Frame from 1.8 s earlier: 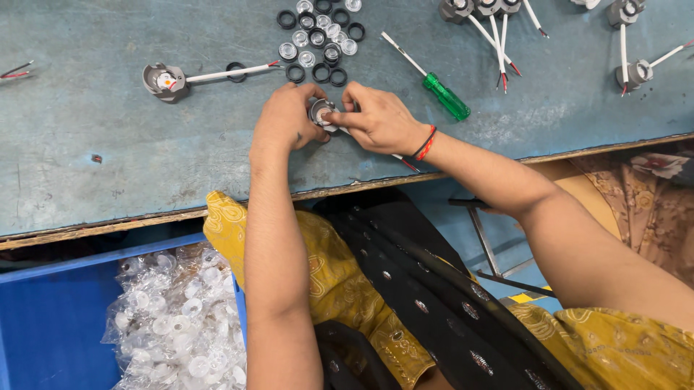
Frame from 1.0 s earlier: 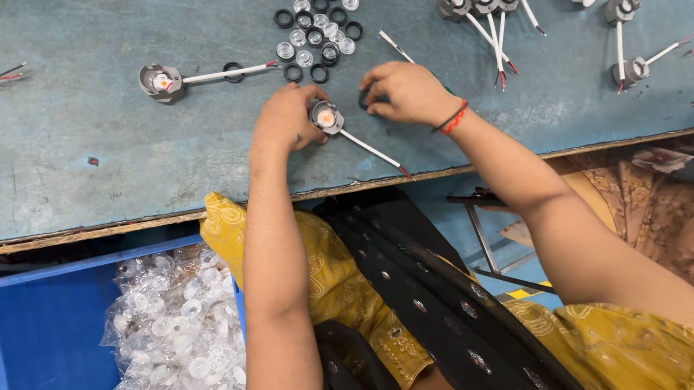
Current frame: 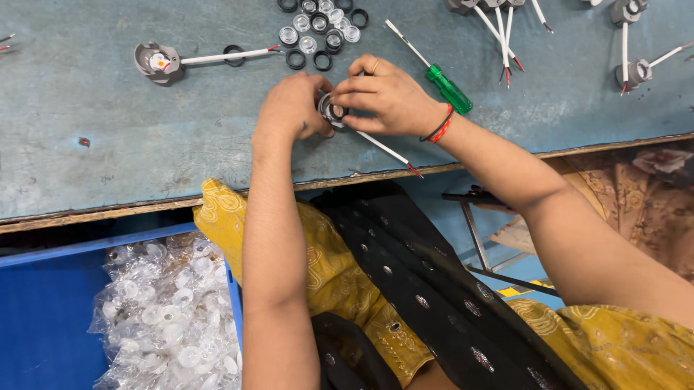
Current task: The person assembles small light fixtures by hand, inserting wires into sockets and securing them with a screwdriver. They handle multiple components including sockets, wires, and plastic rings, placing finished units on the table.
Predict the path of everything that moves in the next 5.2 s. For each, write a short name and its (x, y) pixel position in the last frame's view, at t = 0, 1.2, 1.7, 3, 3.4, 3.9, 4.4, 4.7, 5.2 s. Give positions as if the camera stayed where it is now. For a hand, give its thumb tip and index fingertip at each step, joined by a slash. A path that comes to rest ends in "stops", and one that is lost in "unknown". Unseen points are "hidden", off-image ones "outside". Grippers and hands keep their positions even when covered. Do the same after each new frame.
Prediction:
right hand: (348, 121)/(335, 103) (347, 118)/(333, 105) (349, 125)/(346, 116) (347, 119)/(334, 103) (346, 120)/(335, 104) (348, 120)/(330, 101) (347, 122)/(337, 101) (345, 119)/(344, 99) (350, 120)/(336, 110)

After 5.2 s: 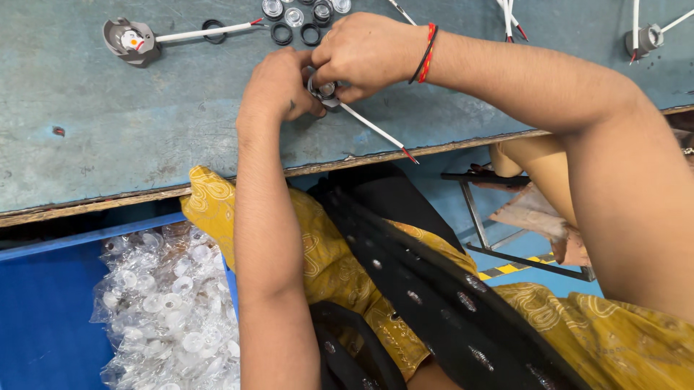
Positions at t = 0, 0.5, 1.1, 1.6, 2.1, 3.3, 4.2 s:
right hand: (341, 96)/(325, 85) (339, 95)/(330, 78) (335, 95)/(328, 84) (334, 97)/(339, 73) (345, 92)/(333, 83) (353, 95)/(352, 93) (356, 94)/(335, 84)

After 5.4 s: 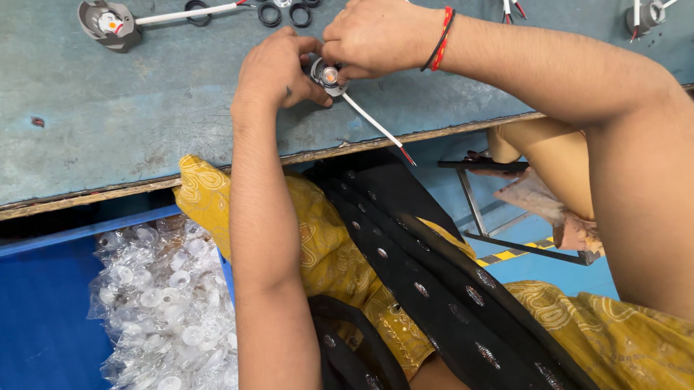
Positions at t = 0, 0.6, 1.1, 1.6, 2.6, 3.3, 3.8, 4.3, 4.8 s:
black plastic ring: (331, 75) (331, 72) (329, 71) (325, 72) (325, 75) (326, 78) (329, 79) (338, 55) (384, 71)
right hand: (345, 82)/(338, 58) (340, 83)/(342, 62) (331, 80)/(335, 58) (339, 86)/(326, 69) (339, 83)/(331, 65) (365, 74)/(356, 62) (342, 93)/(337, 85) (355, 69)/(348, 60) (404, 62)/(400, 48)

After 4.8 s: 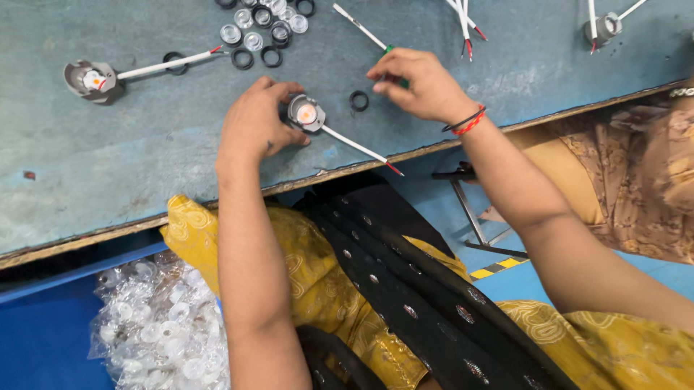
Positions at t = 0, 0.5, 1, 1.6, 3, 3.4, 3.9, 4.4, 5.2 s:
black plastic ring: (359, 101) (362, 103) (356, 91) (303, 121) stops
left hand: (304, 146)/(299, 90) (306, 147)/(304, 93) (307, 147)/(305, 96) (303, 149)/(297, 105) (304, 148)/(302, 97) stops
right hand: (377, 91)/(373, 77) (364, 115)/(362, 93) (365, 108)/(351, 87) (316, 132)/(300, 114) (329, 122)/(314, 120) (326, 127)/(318, 121) (316, 123)/(310, 113) (325, 123)/(303, 117) (323, 128)/(316, 121)

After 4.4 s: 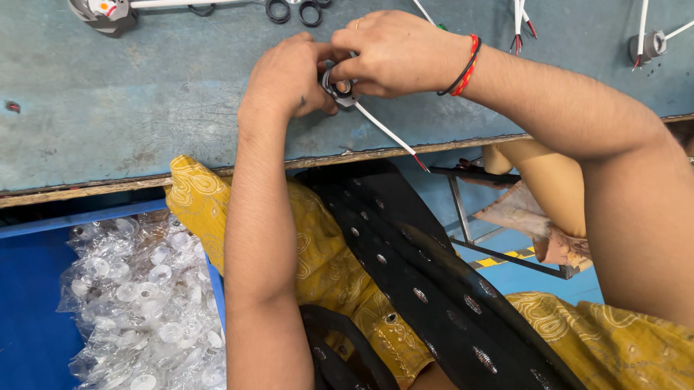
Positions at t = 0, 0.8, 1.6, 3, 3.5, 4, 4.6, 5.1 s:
right hand: (359, 92)/(338, 81) (356, 97)/(350, 88) (350, 97)/(348, 88) (350, 93)/(353, 85) (359, 84)/(344, 74) (360, 90)/(344, 74) (355, 88)/(358, 79) (358, 82)/(353, 75)

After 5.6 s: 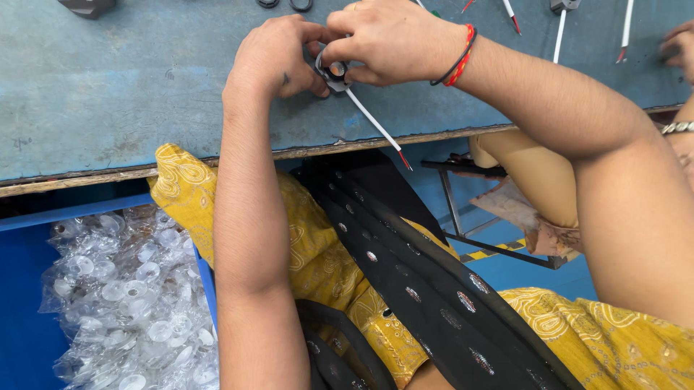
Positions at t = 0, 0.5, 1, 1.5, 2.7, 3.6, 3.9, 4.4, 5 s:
black plastic ring: (337, 69) (337, 67) (390, 59) (376, 69) (369, 67) (336, 76) (335, 76) (335, 75) (335, 71)
left hand: (322, 99)/(326, 43) (320, 99)/(324, 47) (327, 94)/(328, 37) (331, 81)/(328, 53) (315, 118)/(322, 46) (317, 115)/(322, 46) (317, 116)/(323, 46) (320, 114)/(331, 44) (321, 111)/(325, 44)
right hand: (352, 79)/(332, 62) (352, 79)/(340, 61) (400, 75)/(399, 65) (387, 80)/(387, 67) (379, 84)/(366, 53) (348, 93)/(332, 69) (346, 88)/(336, 66) (346, 85)/(333, 66) (345, 84)/(334, 60)

